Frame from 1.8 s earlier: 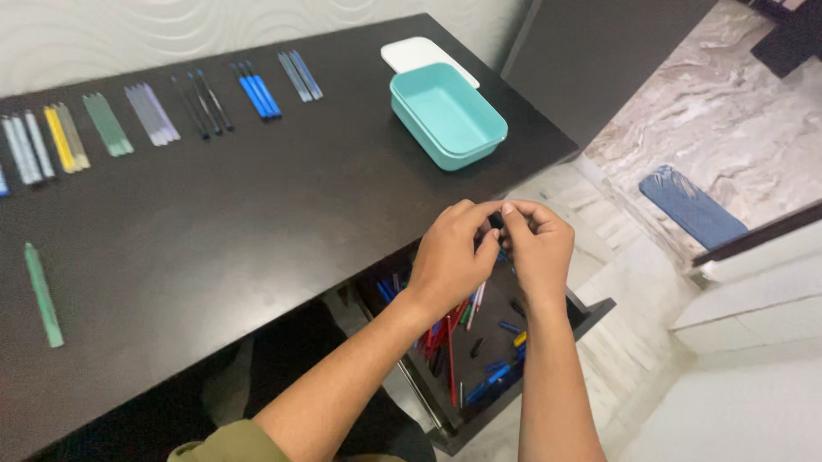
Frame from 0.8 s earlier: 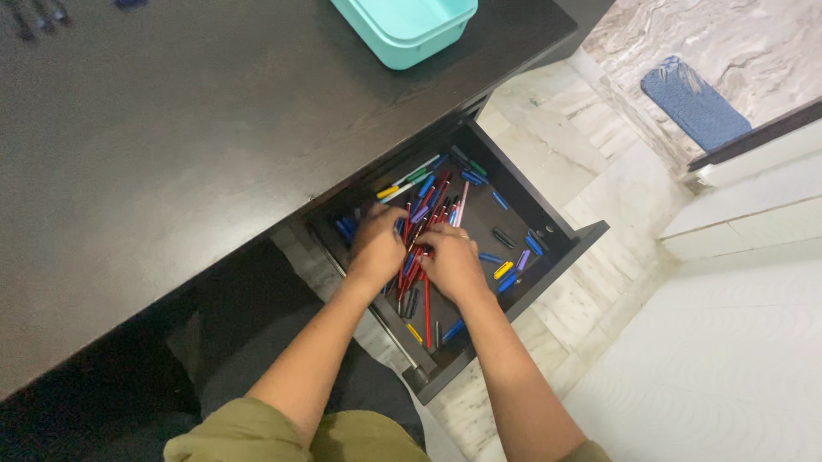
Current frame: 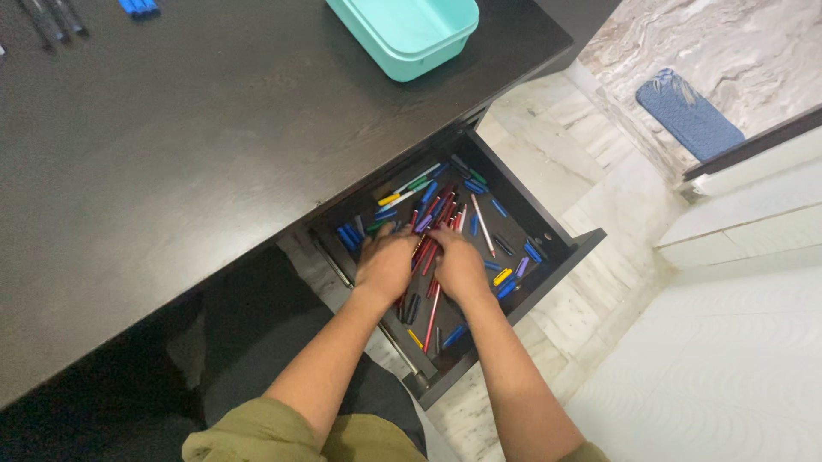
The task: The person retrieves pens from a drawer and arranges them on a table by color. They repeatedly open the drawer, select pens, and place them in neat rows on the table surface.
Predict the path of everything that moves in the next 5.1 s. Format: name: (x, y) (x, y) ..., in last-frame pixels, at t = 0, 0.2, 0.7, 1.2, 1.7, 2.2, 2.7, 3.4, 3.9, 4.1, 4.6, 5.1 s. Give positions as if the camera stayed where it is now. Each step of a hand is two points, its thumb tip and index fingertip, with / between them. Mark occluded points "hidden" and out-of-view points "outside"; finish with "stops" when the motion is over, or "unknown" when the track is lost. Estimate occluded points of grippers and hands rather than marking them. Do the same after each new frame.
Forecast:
white pen with black tip: hidden hidden hidden hidden (414, 177) (414, 177) (431, 182) (434, 197) (420, 226) (416, 227) (425, 201) (459, 89)
bunch of red pencils: (430, 250) (431, 250) (427, 251) (435, 246) (421, 255) (426, 286) stops
left hand: (408, 253)/(416, 244) (411, 252)/(418, 244) (408, 254)/(397, 211) (415, 262)/(401, 218) (406, 247)/(408, 218) (389, 234)/(387, 194) (394, 240)/(385, 197) (396, 243)/(376, 191) (395, 244)/(379, 189) (394, 247)/(379, 195) (414, 229)/(413, 221) (444, 165)/(438, 143)
right hand: (441, 260)/(431, 233) (454, 240)/(447, 222) (427, 272)/(434, 226) (442, 268)/(473, 220) (430, 241)/(439, 205) (416, 213)/(409, 199) (419, 207)/(411, 194) (426, 230)/(417, 214) (431, 222)/(420, 216) (428, 224)/(422, 221) (428, 199)/(429, 196) (469, 84)/(465, 76)

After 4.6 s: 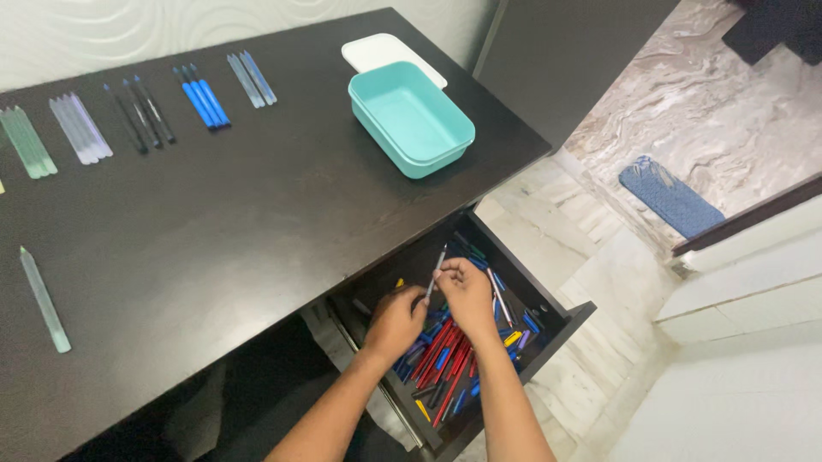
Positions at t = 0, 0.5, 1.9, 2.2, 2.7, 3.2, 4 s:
white pen with black tip: (435, 275) (465, 197) outside outside outside outside outside
left hand: (426, 299)/(425, 292) (456, 250)/(451, 234) outside outside outside outside outside
right hand: (437, 273)/(438, 270) (472, 191)/(468, 184) outside outside outside outside outside

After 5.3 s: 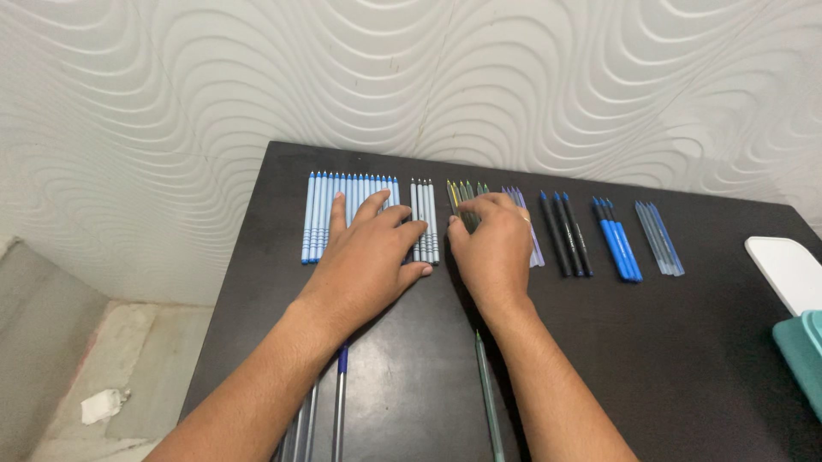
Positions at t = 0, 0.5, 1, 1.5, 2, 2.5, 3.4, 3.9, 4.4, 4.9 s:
bunch of yellow pens: (460, 201) (460, 201) (456, 199) (452, 196) (453, 199) (447, 213) stops
right hand: (455, 219)/(463, 208) (454, 219)/(467, 212) (452, 217)/(466, 215) (452, 214)/(461, 212) (448, 229)/(458, 213) (464, 257)/(440, 234) (448, 266)/(437, 241) (455, 272)/(437, 243) (447, 255)/(454, 246) (449, 255)/(449, 230)

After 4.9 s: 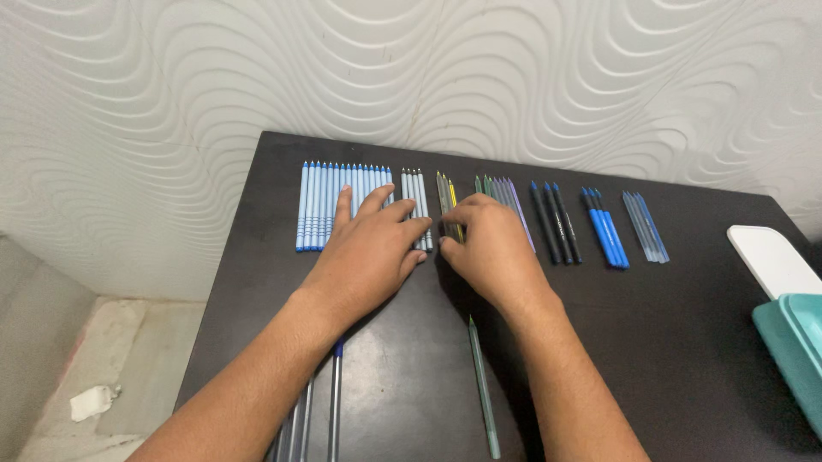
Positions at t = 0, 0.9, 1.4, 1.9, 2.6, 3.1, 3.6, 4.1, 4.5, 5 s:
bunch of yellow pens: (448, 203) (446, 212) (445, 213) (441, 203) (444, 195) (444, 195) (444, 195) (444, 195) (449, 219) (447, 225)
bunch of green pens: (484, 187) (484, 187) (484, 187) (482, 211) (480, 211) (479, 215) (477, 216) (480, 223) (466, 225) (466, 225)
left hand: (422, 257)/(428, 221) (438, 264)/(439, 243) (437, 265)/(439, 242) (447, 269)/(455, 233) (472, 264)/(474, 245) (473, 261)/(474, 250) (471, 262)/(468, 254) (458, 231)/(457, 217) (441, 237)/(435, 227) (452, 226)/(450, 219)
right hand: (445, 243)/(446, 219) (455, 255)/(441, 225) (453, 257)/(443, 228) (490, 239)/(488, 217) (496, 239)/(486, 220) (491, 242)/(481, 224) (489, 243)/(479, 225) (483, 234)/(478, 212) (460, 239)/(457, 229) (467, 228)/(461, 213)

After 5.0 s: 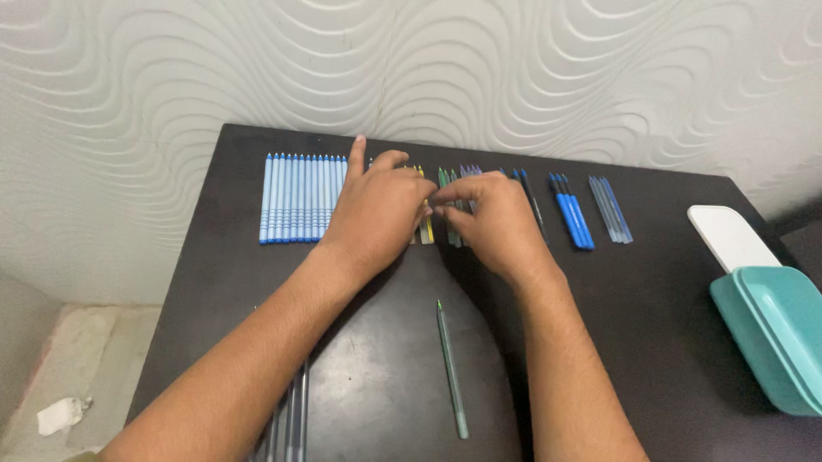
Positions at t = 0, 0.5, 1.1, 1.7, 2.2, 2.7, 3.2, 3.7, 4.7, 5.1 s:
left hand: (428, 209)/(425, 203) (560, 280)/(568, 255) outside outside outside outside outside outside outside outside
right hand: (442, 211)/(436, 197) (619, 281)/(618, 261) outside outside outside outside outside outside outside outside

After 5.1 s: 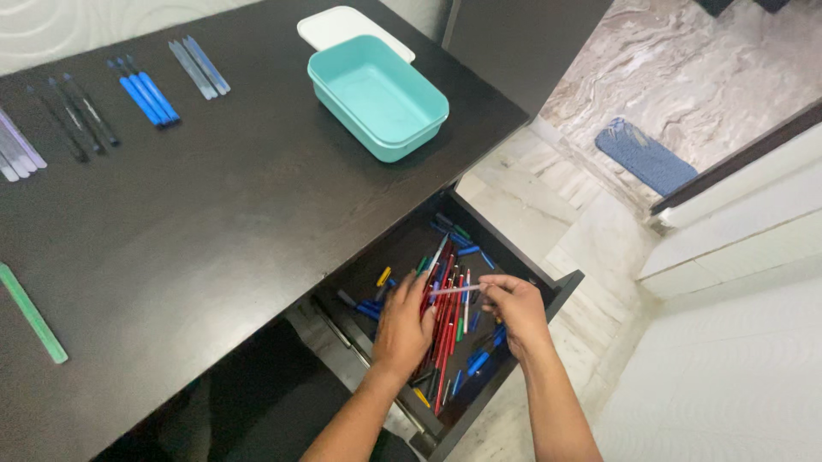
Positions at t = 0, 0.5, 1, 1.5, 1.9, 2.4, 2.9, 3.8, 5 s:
pink pen: (460, 290) (417, 210) outside outside outside outside outside outside hidden
translucent green pen: (32, 313) (32, 313) (63, 243) outside outside outside outside outside hidden
left hand: (431, 309)/(421, 271) (409, 244)/(406, 233) outside outside outside outside outside (110, 252)/(77, 209) (419, 304)/(422, 296)
right hand: (486, 288)/(481, 282) (427, 204)/(418, 208) (82, 254)/(102, 225) outside outside outside outside (198, 232)/(201, 222) (446, 306)/(447, 304)

